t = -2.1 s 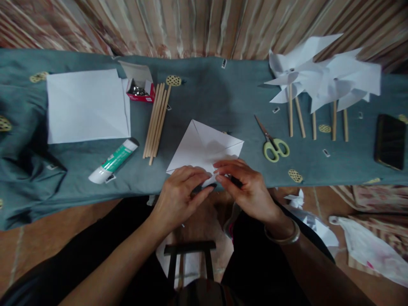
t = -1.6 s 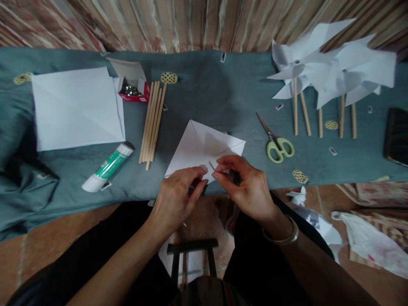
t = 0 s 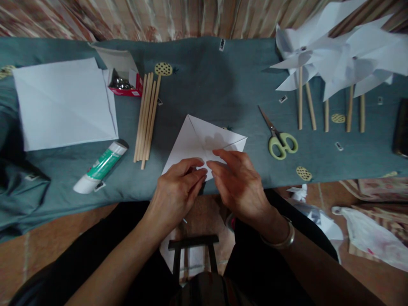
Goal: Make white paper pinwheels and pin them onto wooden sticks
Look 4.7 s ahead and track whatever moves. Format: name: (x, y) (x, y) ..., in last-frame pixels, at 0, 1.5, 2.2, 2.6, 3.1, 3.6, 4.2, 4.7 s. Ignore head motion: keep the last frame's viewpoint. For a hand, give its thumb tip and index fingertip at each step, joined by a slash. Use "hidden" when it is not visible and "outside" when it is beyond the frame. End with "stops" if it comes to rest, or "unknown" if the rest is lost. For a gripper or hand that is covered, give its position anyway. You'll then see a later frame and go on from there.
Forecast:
white paper square folded into a pinwheel: (204, 156) (203, 158) (201, 166) (201, 164) (201, 163) (198, 160) stops
left hand: (203, 177)/(208, 173) (205, 182)/(209, 173) (201, 187)/(206, 173) (210, 193)/(214, 186) (207, 192)/(211, 185) (186, 179)/(196, 169) (190, 178)/(199, 169) (191, 177)/(200, 169)
right hand: (218, 173)/(205, 165) (238, 152)/(228, 131) (237, 174)/(232, 168) (237, 179)/(224, 168) (228, 185)/(220, 177) (217, 175)/(213, 162) (207, 172)/(207, 169) (205, 175)/(202, 176)

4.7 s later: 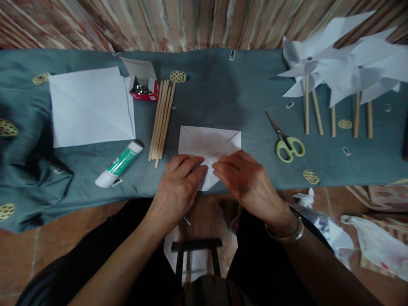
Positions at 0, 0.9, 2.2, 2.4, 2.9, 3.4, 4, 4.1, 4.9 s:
right hand: (215, 174)/(212, 175) (215, 173)/(212, 176) (216, 184)/(213, 182) (216, 185)/(213, 181) (215, 186)/(210, 180) (215, 186)/(209, 181) (222, 173)/(205, 164) (221, 173)/(205, 164) (221, 175)/(201, 163)

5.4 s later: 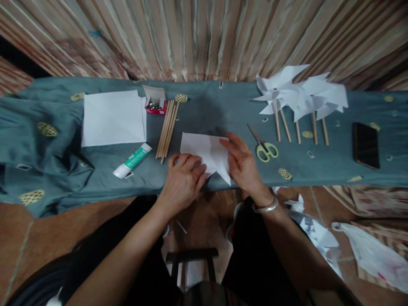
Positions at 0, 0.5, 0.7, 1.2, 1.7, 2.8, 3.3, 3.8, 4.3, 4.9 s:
white paper square folded into a pinwheel: (205, 158) (206, 158) (206, 158) (206, 158) (214, 162) (215, 163) (212, 162) stops
left hand: (207, 174)/(207, 169) (209, 180)/(206, 167) (208, 179)/(207, 168) (207, 178)/(207, 167) (205, 176)/(210, 170) (203, 179)/(217, 173) (210, 186)/(215, 181) (209, 187)/(213, 181) (207, 186)/(212, 177) (209, 186)/(216, 177)
right hand: (229, 156)/(218, 142) (226, 145)/(224, 136) (227, 144)/(225, 135) (230, 144)/(226, 138) (242, 165)/(238, 163) (231, 179)/(226, 173) (220, 167)/(216, 156) (216, 164)/(213, 154) (216, 164)/(214, 153) (216, 164)/(215, 163)

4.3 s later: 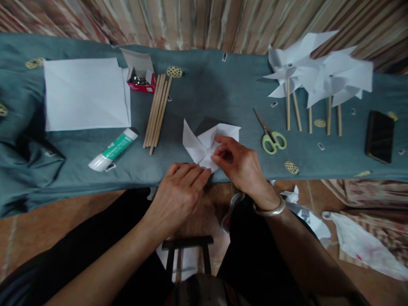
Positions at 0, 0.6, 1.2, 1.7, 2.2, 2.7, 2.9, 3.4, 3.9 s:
left hand: (204, 182)/(210, 172) (205, 182)/(214, 171) (203, 181)/(215, 174) (201, 179)/(214, 172) (201, 179)/(215, 173) (190, 170)/(205, 163) (179, 160)/(192, 154) (188, 162)/(204, 154) (201, 160)/(209, 156)
right hand: (215, 156)/(212, 143) (214, 156)/(213, 155) (216, 155)/(208, 157) (215, 156)/(209, 156) (218, 158)/(207, 157) (218, 165)/(203, 156) (218, 165)/(204, 156) (219, 166)/(205, 156) (223, 163)/(208, 154)

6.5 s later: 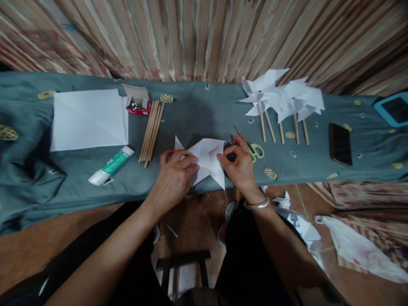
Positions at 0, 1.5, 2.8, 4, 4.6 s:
left hand: (193, 170)/(199, 171) (196, 170)/(200, 171) (197, 170)/(201, 171) (177, 159)/(185, 152) (181, 165)/(166, 148)
right hand: (220, 155)/(223, 155) (212, 168)/(207, 164) (213, 168)/(202, 161) (208, 174)/(199, 165) (204, 175)/(198, 164)

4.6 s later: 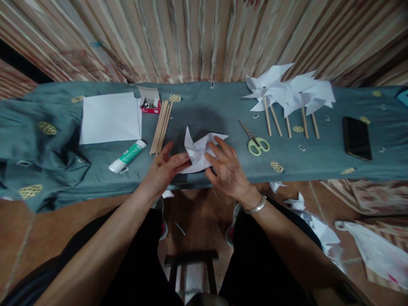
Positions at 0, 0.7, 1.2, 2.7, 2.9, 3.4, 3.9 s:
white paper square folded into a pinwheel: (204, 152) (205, 152) (203, 153) (179, 155) (189, 163) (194, 168) (194, 167)
left hand: (187, 154)/(174, 142) (195, 152)/(190, 140) (195, 152)/(197, 144) (181, 159)/(180, 151) (189, 164)/(188, 156) (200, 173)/(190, 162) (196, 171)/(188, 164)
right hand: (209, 166)/(203, 157) (209, 165)/(202, 156) (210, 166)/(201, 154) (203, 162)/(209, 137) (192, 168)/(196, 159) (189, 171)/(195, 162) (192, 168)/(199, 160)

